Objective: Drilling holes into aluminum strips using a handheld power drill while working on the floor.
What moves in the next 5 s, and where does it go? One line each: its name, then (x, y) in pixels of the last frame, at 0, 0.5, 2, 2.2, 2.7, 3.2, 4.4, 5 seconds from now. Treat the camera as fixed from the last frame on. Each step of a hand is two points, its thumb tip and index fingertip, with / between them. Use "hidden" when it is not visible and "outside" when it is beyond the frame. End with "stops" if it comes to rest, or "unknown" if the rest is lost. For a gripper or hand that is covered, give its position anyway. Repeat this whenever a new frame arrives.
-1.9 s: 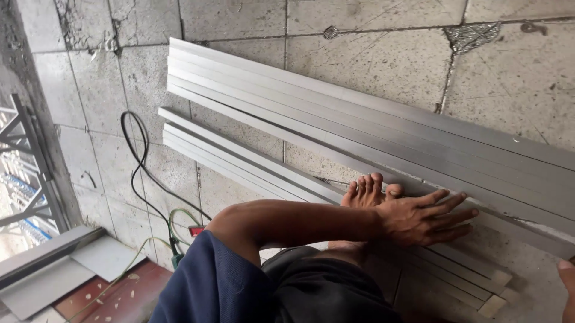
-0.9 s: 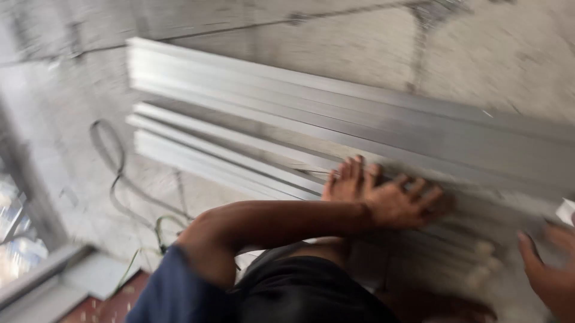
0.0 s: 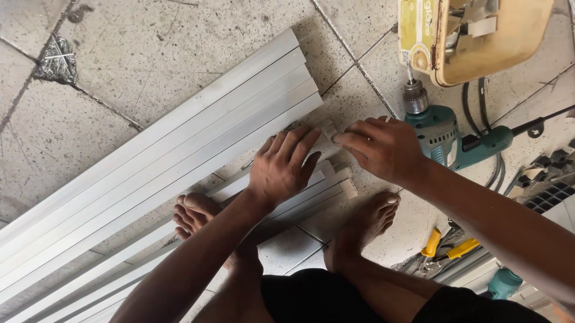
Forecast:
teal power drill: (442, 135) (442, 135) (439, 132) (436, 133) (448, 164) (463, 232) (413, 207) (412, 209)
long aluminum strip: (157, 234) (250, 182) (266, 182) (260, 182) (182, 221) (157, 216) (164, 211) (164, 212)
small metal angle bracket: (327, 136) (336, 133) (339, 130) (336, 131) (335, 130) hidden hidden hidden
left hand: (318, 148)/(321, 130) (338, 133)/(339, 129) (345, 131)/(337, 126) (342, 131)/(335, 127) (333, 133)/(330, 131) stops
right hand: (342, 138)/(337, 137) (393, 151)/(399, 134) (421, 156)/(463, 128) (414, 169)/(461, 131) (439, 200)/(477, 144) (473, 287)/(479, 190) (422, 263)/(426, 165) (422, 265)/(423, 163)

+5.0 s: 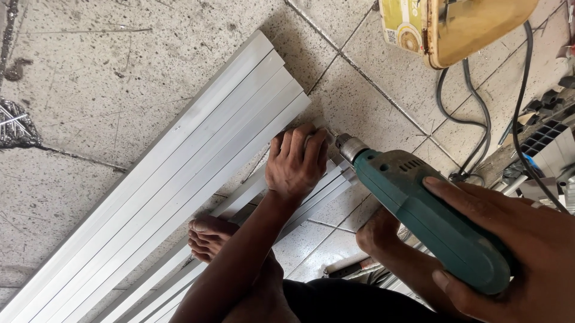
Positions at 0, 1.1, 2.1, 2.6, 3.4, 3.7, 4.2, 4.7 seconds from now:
teal power drill: (424, 211) (399, 192) (403, 195) (400, 189) (411, 184) (457, 220) (450, 206) (434, 215)
long aluminum strip: (180, 258) (184, 254) (210, 225) (206, 225) (187, 250) (207, 225) (175, 253) (175, 253)
small metal angle bracket: hidden (316, 124) (319, 124) (317, 124) (325, 127) (372, 152) (361, 122) (336, 147)
left hand: (328, 137)/(323, 134) (322, 133)/(325, 136) (323, 132)/(328, 135) (324, 134)/(326, 136) (324, 136)/(326, 134) (327, 139)/(333, 136) (387, 200)/(384, 165) (476, 224)/(479, 216)
right hand: (444, 272)/(434, 175) (366, 251)/(380, 171) (384, 215)/(453, 183) (368, 224)/(379, 170) (411, 233)/(395, 185) (473, 269)/(477, 223) (448, 243)/(492, 207) (456, 227)/(457, 215)

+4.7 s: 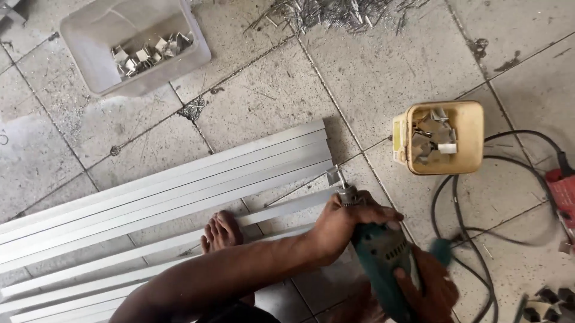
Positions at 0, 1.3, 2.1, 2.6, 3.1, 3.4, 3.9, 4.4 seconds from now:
teal power drill: (385, 256) (393, 263) (449, 274) (455, 284) (439, 274) (445, 286) (437, 269) (432, 274)
small metal angle bracket: (333, 175) (341, 181) (312, 230) (312, 224) (315, 218) (328, 206) hidden hidden
left hand: (391, 222)/(395, 221) (336, 177)/(350, 176) (319, 228)/(323, 223) (306, 224)/(305, 215) (310, 221)/(311, 220) (328, 209)/(330, 204) (327, 197)/(330, 199) (339, 195)/(340, 191)
right hand: (400, 274)/(401, 260) (385, 302)/(419, 269) (441, 315)/(460, 285) (386, 271)/(383, 275) outside/(461, 275) outside/(449, 310) (444, 279)/(434, 246) (446, 278)/(457, 246)

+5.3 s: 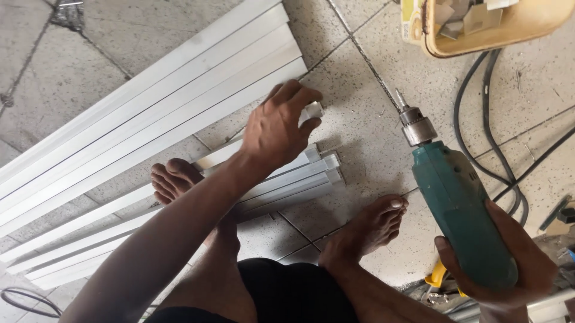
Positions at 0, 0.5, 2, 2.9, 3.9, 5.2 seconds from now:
teal power drill: (454, 202) (449, 207) (441, 200) (399, 225) (463, 211) hidden
long aluminum strip: (148, 191) (148, 196) (150, 199) (150, 197) (264, 155) (264, 155)
small metal angle bracket: (314, 110) (309, 136) (318, 132) stops
left hand: (319, 121)/(318, 101) (307, 150)/(307, 126) (314, 140)/(312, 125) (311, 136)/(307, 123) (294, 186)/(278, 132) (299, 15)/outside
right hand: (439, 238)/(489, 208) (435, 244)/(469, 223) (428, 239)/(476, 204) (407, 267)/(425, 225) (461, 252)/(496, 208) unknown

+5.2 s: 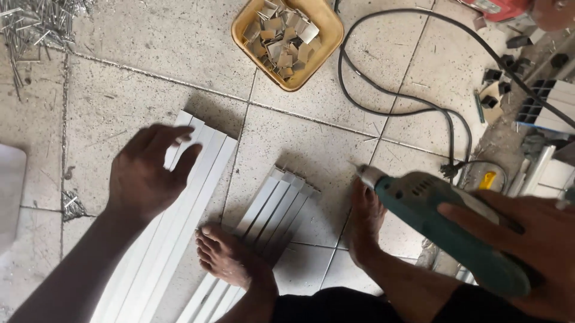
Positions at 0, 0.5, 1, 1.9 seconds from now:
teal power drill: hidden hidden (463, 286) (440, 294)
left hand: (202, 143)/(193, 132) (275, 25)/(292, 8) (280, 26)/(302, 14) (315, 32)/(303, 19)

